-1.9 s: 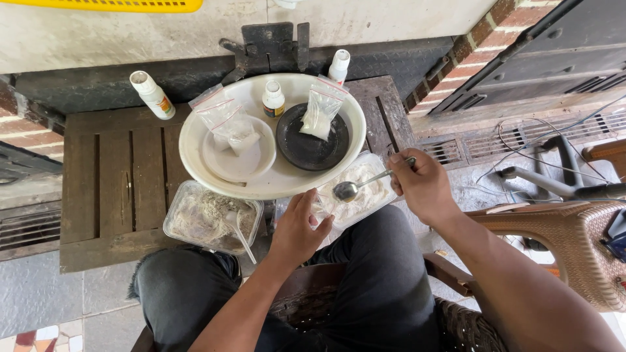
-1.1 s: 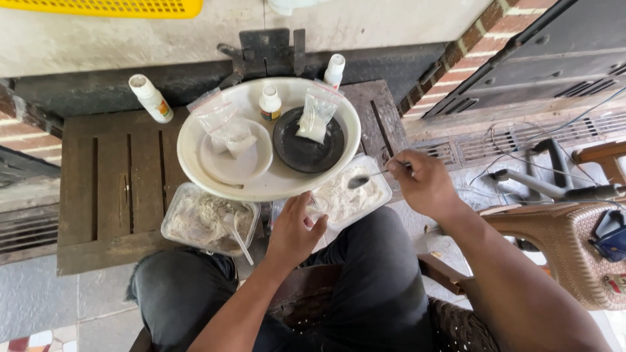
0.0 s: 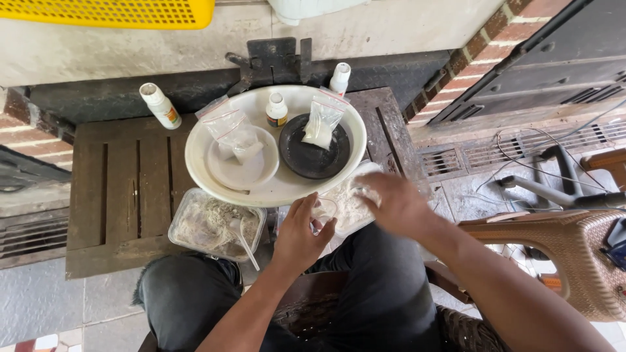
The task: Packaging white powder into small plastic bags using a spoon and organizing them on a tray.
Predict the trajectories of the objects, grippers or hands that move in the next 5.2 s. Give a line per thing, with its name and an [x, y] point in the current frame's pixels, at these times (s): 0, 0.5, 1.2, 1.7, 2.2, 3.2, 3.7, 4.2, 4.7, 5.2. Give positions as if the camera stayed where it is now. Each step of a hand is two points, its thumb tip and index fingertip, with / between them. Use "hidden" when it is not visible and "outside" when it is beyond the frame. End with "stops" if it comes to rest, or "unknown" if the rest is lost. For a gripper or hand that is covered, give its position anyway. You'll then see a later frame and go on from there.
metal spoon: [385, 189] [392, 192] [392, 192] [392, 192] [392, 192] [392, 192] [392, 192] [383, 190] [371, 183] [365, 181]
small clear zip bag of white powder: [326, 219] [338, 205] [346, 200] [329, 206] [333, 210] [329, 221] [331, 217] [316, 216] stops
left hand: [332, 220]/[316, 195] [343, 227]/[317, 187] [316, 208]/[335, 208] [299, 200]/[327, 203] [306, 206]/[329, 213] [344, 232]/[334, 206] [338, 229]/[325, 205] [323, 219]/[309, 198] [323, 220]/[303, 195] [331, 223]/[309, 198]
right hand: [358, 197]/[357, 182] [355, 204]/[355, 207] [362, 196]/[359, 199] [346, 212]/[348, 212] [338, 218]/[343, 216] [330, 226]/[336, 226] [328, 227]/[330, 220] [396, 202]/[402, 179] [375, 184]/[372, 180] [373, 175]/[372, 174]

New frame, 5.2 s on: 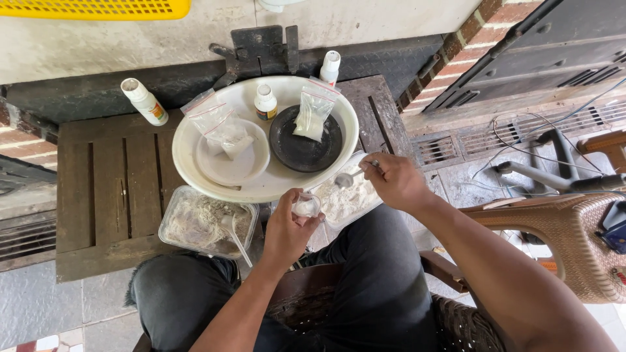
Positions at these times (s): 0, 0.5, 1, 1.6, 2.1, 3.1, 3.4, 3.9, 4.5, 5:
metal spoon: [358, 172] [362, 171] [370, 166] [367, 169] [365, 170] [381, 166] [361, 180] [336, 204] [358, 174] [365, 169]
right hand: [366, 166]/[365, 165] [369, 164]/[369, 162] [379, 156]/[379, 156] [374, 159]/[372, 164] [373, 160]/[369, 165] [405, 145]/[394, 155] [384, 158]/[373, 169] [348, 203]/[345, 208] [368, 164]/[366, 170] [373, 159]/[372, 163]

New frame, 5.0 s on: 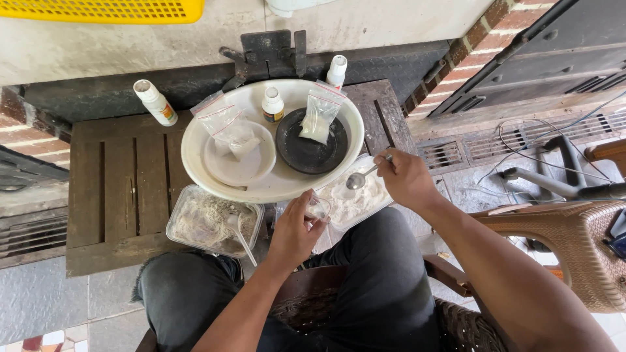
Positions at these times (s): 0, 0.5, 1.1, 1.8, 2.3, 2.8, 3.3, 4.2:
metal spoon: [370, 171] [374, 168] [373, 172] [377, 168] [382, 173] [339, 205] [355, 182] [377, 164]
right hand: [378, 162]/[377, 165] [384, 159]/[381, 161] [381, 163]/[379, 167] [385, 156]/[384, 161] [405, 154]/[394, 164] [345, 202]/[339, 201] [369, 175]/[365, 180] [388, 157]/[385, 158]

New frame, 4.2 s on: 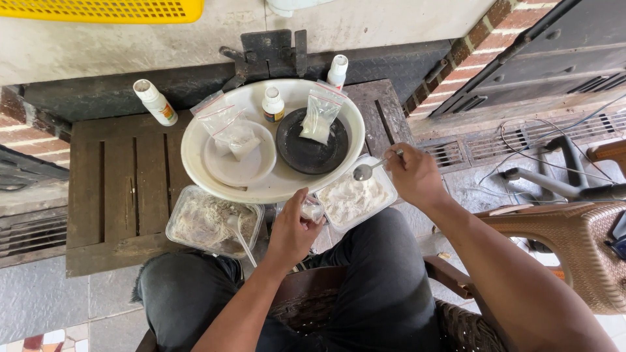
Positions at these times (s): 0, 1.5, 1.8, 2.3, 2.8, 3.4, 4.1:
metal spoon: [378, 164] [381, 166] [381, 165] [382, 166] [382, 166] [389, 165] [336, 203]
right hand: [388, 157]/[385, 157] [390, 157]/[388, 159] [393, 155]/[390, 160] [392, 155]/[390, 159] [391, 155]/[389, 159] [409, 151]/[402, 158] [348, 198]/[341, 203]

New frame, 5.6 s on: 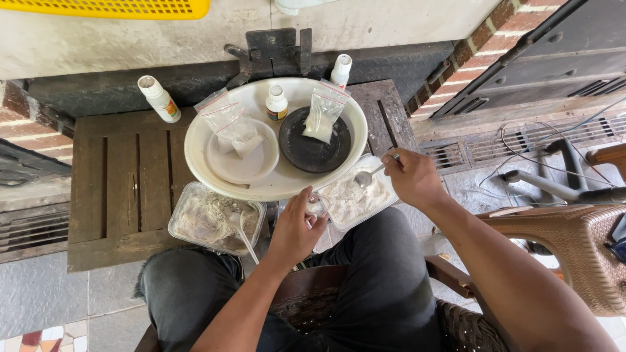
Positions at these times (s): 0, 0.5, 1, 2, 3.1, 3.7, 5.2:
metal spoon: [378, 169] [384, 167] [355, 182] [380, 170] [391, 165] [370, 178] [379, 181]
right hand: [386, 160]/[384, 165] [398, 153]/[394, 162] [373, 168]/[366, 178] [387, 165]/[387, 164] [407, 151]/[400, 159] [392, 162]/[381, 171] [374, 176]/[374, 162]

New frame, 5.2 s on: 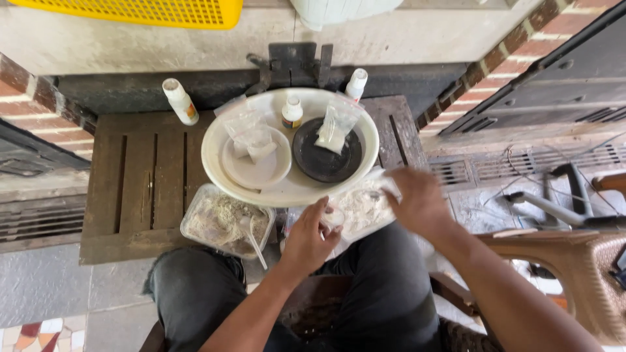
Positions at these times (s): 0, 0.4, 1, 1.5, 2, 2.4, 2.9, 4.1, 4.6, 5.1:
small clear zip bag of white powder: [333, 222] [335, 222] [363, 201] [347, 208] [347, 214] [374, 193] [344, 222] [327, 224] stops
left hand: [336, 230]/[325, 200] [340, 231]/[332, 201] [334, 221]/[334, 208] [329, 215]/[334, 210] [323, 207]/[333, 206] [323, 210]/[333, 218] [360, 242]/[334, 197] [335, 228]/[325, 210] [338, 228]/[325, 203] [338, 233]/[323, 209]
right hand: [383, 190]/[384, 176] [342, 231]/[342, 229] [370, 199]/[371, 202] [366, 208]/[371, 206] [367, 205]/[372, 213] [382, 197]/[385, 204] [351, 220]/[353, 222] [401, 210]/[411, 185] [383, 195]/[383, 191] [383, 185]/[379, 190]

